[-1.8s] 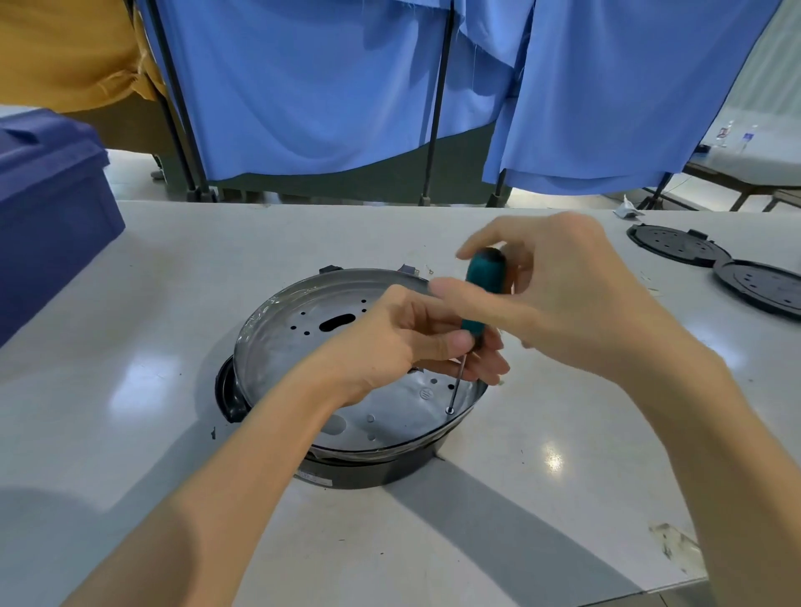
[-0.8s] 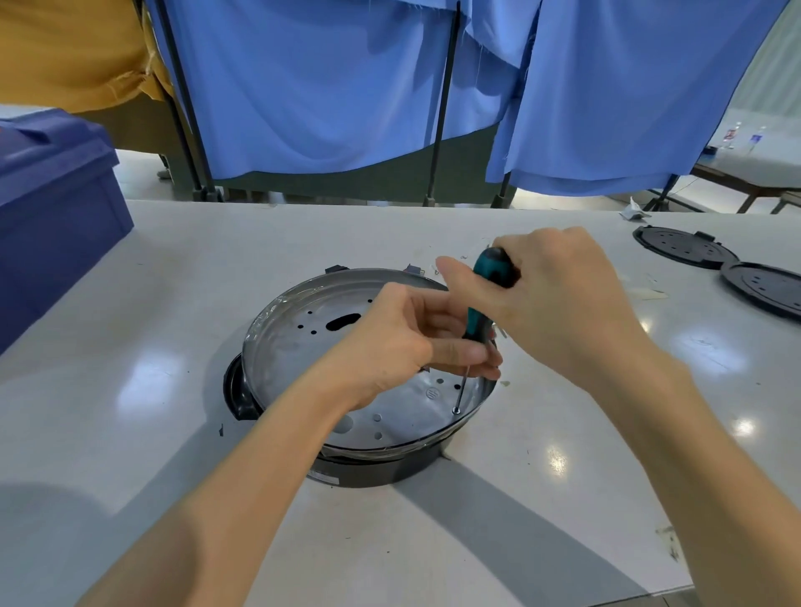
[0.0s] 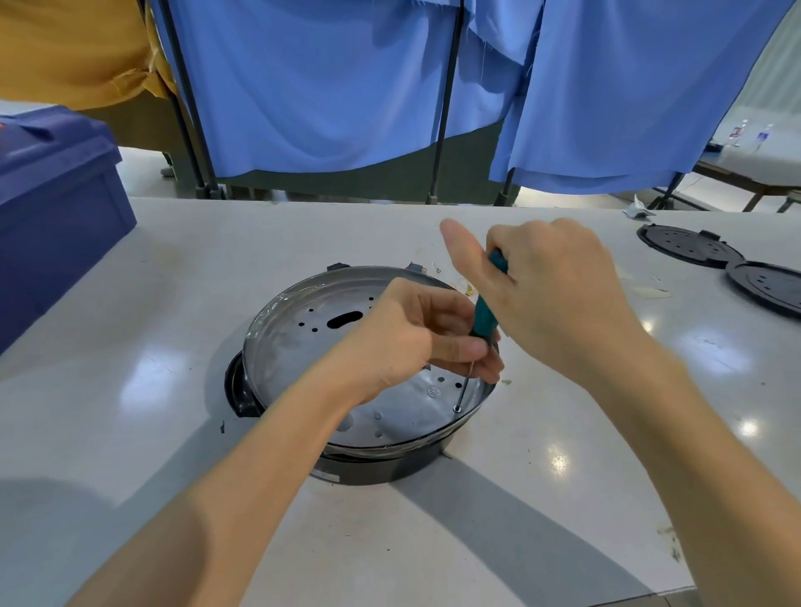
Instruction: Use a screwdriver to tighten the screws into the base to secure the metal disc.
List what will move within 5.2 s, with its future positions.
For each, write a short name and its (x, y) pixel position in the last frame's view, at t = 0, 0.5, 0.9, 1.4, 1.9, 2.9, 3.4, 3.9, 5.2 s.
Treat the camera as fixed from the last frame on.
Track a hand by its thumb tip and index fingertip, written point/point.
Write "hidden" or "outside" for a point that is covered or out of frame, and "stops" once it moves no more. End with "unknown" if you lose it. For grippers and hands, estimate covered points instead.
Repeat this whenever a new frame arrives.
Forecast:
teal-handled screwdriver: (484, 319) (483, 318) (489, 317) (487, 319) (590, 222) (504, 339) (516, 342) (508, 346) (466, 364)
round black base with perforated metal disc: (365, 370) (365, 370) (365, 370) (365, 370) (369, 369) (362, 375) (339, 392) (324, 390) (302, 385)
left hand: (478, 352)/(490, 341) (473, 350)/(494, 347) (486, 345)/(510, 337) (483, 332)/(505, 347) (438, 329)/(419, 334) (328, 318)/(291, 294) (299, 299)/(312, 289) (403, 297)/(371, 290) (418, 363)/(367, 337)
right hand: (439, 232)/(511, 287) (435, 254)/(518, 292) (451, 268)/(501, 290) (448, 261)/(493, 287) (582, 149)/(639, 209) (446, 314)/(456, 326) (426, 302)/(465, 337) (426, 326)/(466, 322) (400, 301)/(411, 335)

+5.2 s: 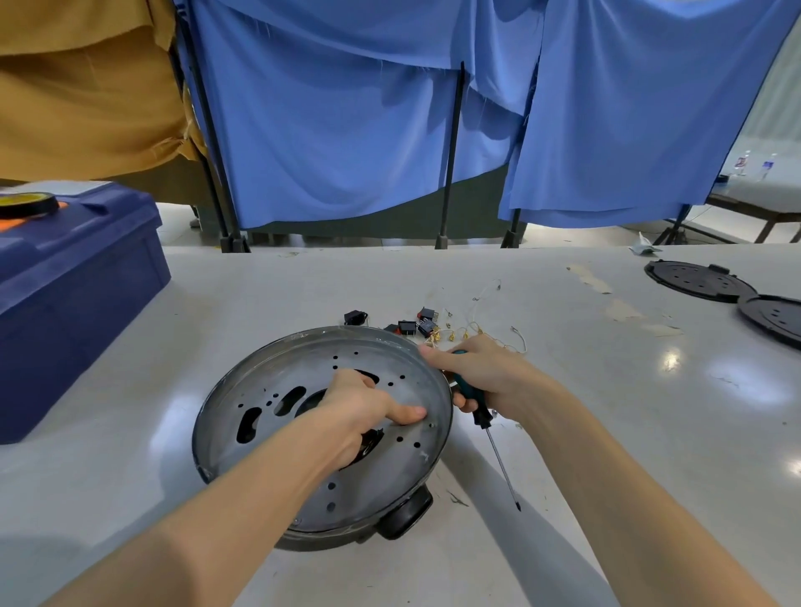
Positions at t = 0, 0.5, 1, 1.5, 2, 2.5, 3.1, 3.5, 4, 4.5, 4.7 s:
teal-handled screwdriver: (479, 411) (471, 414) (481, 413) (489, 423) (493, 431) (482, 415) (466, 384) (471, 375) (541, 398) (525, 411) (524, 413)
round black base with perforated metal disc: (324, 434) (321, 435) (318, 436) (316, 434) (317, 424) (333, 392) (319, 374) (305, 348) (323, 352) (338, 354) (335, 354)
left hand: (432, 410)/(384, 384) (424, 406)/(392, 385) (417, 406)/(390, 389) (484, 465)/(395, 366) (440, 456)/(403, 361) (459, 350)/(404, 323) (422, 272)/(363, 272) (368, 239)/(323, 244) (382, 237)/(321, 238) (399, 241)/(337, 237) (398, 241)/(338, 238)
right hand: (414, 350)/(425, 382) (413, 347)/(423, 379) (407, 348)/(440, 379) (412, 355)/(439, 389) (438, 370)/(438, 405) (429, 354)/(435, 367) (414, 302)/(408, 319) (426, 316)/(410, 313) (482, 384)/(494, 383) (483, 408)/(504, 392) (499, 400)/(506, 391)

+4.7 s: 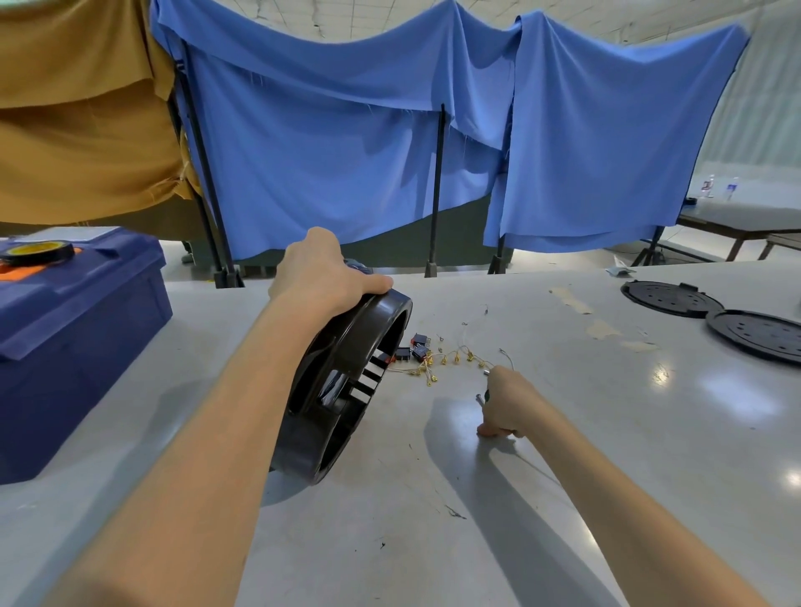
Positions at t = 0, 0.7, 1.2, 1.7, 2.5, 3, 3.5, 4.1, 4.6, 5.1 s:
teal-handled screwdriver: (516, 429) (489, 389) (445, 372) (425, 379) (394, 375) (404, 377) (408, 381) (417, 381) (423, 382) (458, 393)
round black base with perforated metal disc: (340, 379) (343, 378) (338, 377) (347, 378) (346, 376) (347, 378) (346, 377) (341, 375) (343, 377) (366, 378)
small metal sleeve nut: (484, 433) (438, 362) (398, 321) (402, 317) hidden hidden (396, 316) (389, 315) hidden hidden
left hand: (393, 276)/(339, 275) (395, 277)/(341, 275) (387, 272)/(335, 272) (392, 274)/(339, 269) (389, 270)/(340, 264) (390, 271)/(340, 266) (384, 270)/(336, 266) (378, 269)/(330, 267) (384, 269)/(338, 267) (401, 276)/(367, 269)
right hand: (492, 418)/(498, 409) (442, 369)/(441, 361) (403, 345)/(404, 318) (397, 324)/(406, 317) (388, 316)/(389, 318) (387, 317)/(386, 315) (390, 332)/(388, 323) (390, 321)/(390, 323) (391, 325)/(393, 321) (414, 344)/(409, 340)

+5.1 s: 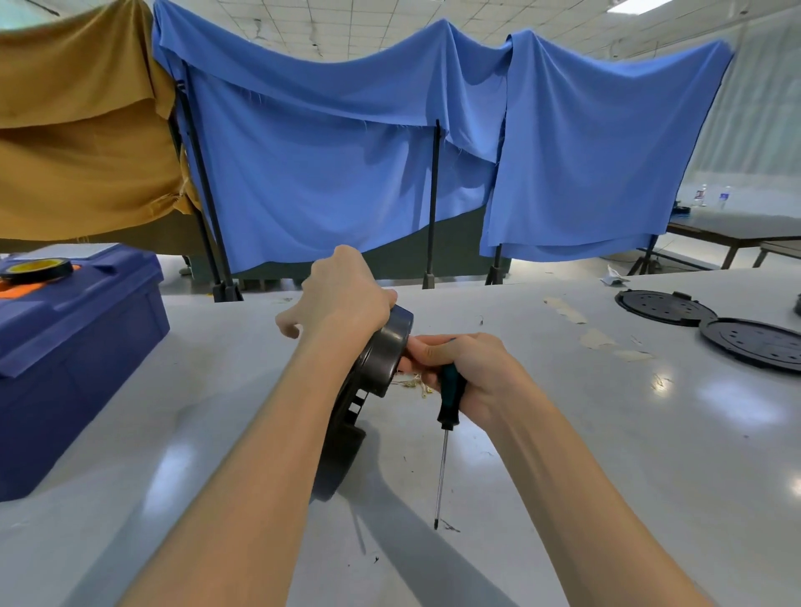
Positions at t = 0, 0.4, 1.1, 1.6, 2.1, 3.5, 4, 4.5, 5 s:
teal-handled screwdriver: (449, 404) (468, 434) (484, 466) (476, 474) (513, 429) (478, 400) (447, 376) stops
round black base with perforated metal disc: (358, 390) (323, 391) (346, 415) (343, 422) (341, 424) (338, 430) stops
long silver screw: (479, 414) (479, 414) (479, 414) (479, 414) (479, 414) (412, 353) (416, 423) hidden hidden
left hand: (392, 290)/(358, 283) (404, 329)/(396, 314) (415, 411)/(393, 404) (417, 435)/(382, 422) (414, 440)/(374, 421) (407, 363)/(407, 367) (404, 411)/(409, 414) (418, 417)/(428, 423) (431, 437)/(429, 429)
right hand: (405, 356)/(401, 352) (423, 391)/(413, 382) (441, 426)/(432, 440) (436, 437)/(434, 444) (479, 395)/(477, 397) (418, 351)/(428, 363) (423, 373)/(424, 385) stops

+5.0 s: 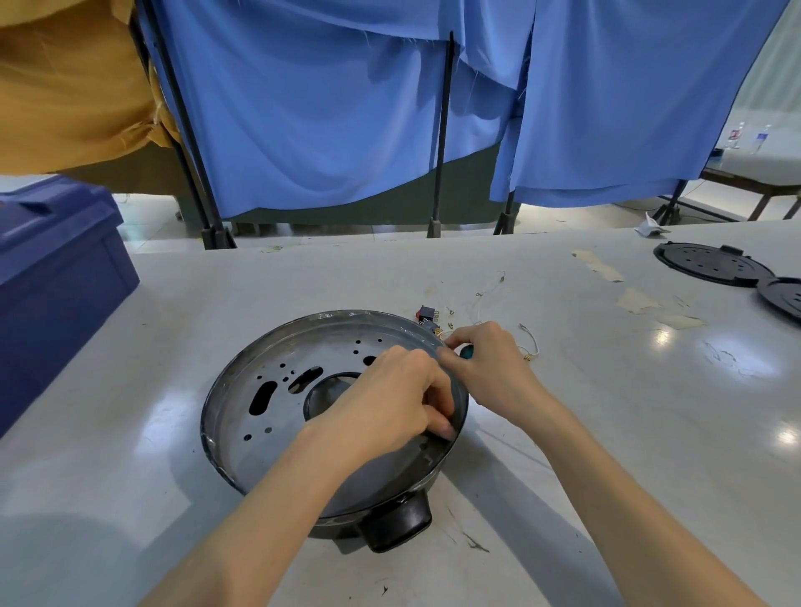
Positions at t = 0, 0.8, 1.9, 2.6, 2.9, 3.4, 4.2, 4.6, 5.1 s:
teal-handled screwdriver: (468, 353) (530, 315) (472, 343) (452, 323) (446, 326) (444, 325) (440, 330) (441, 327) (454, 334)
left hand: (453, 430)/(451, 421) (446, 436)/(445, 418) (443, 429)/(441, 419) (463, 349)/(477, 346) (468, 340)/(489, 343) (444, 330)/(467, 343) (439, 329)/(462, 338) (453, 340)/(469, 343) (452, 340)/(479, 340)
right hand: (440, 348)/(441, 364) (560, 194)/(548, 246) (480, 221)/(464, 291) (436, 283)/(410, 265) (409, 286)/(400, 241) (422, 285)/(403, 250) (423, 296)/(407, 256) (424, 287)/(419, 253) (435, 278)/(428, 267)

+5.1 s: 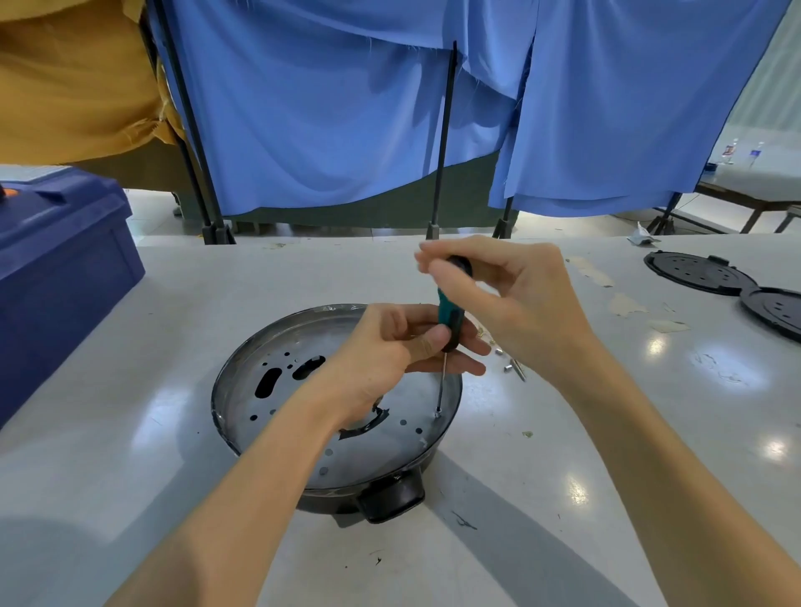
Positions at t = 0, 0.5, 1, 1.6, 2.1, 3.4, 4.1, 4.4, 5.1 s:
teal-handled screwdriver: (449, 323) (431, 327) (431, 330) (457, 327) (449, 335) (443, 333) (453, 330) (461, 340) (443, 345)
left hand: (447, 330)/(473, 331) (443, 341)/(467, 332) (443, 344)/(461, 333) (466, 352)/(476, 344) (456, 349)/(467, 341) (449, 348)/(468, 342) (472, 348)/(469, 340) (466, 359)/(490, 349) (443, 354)/(463, 352)
right hand: (433, 270)/(427, 260) (410, 298)/(397, 256) (403, 299)/(405, 269) (431, 294)/(445, 277) (423, 303)/(447, 281) (397, 291)/(457, 312) (427, 269)/(485, 281) (423, 310)/(437, 311) (412, 293)/(445, 311)

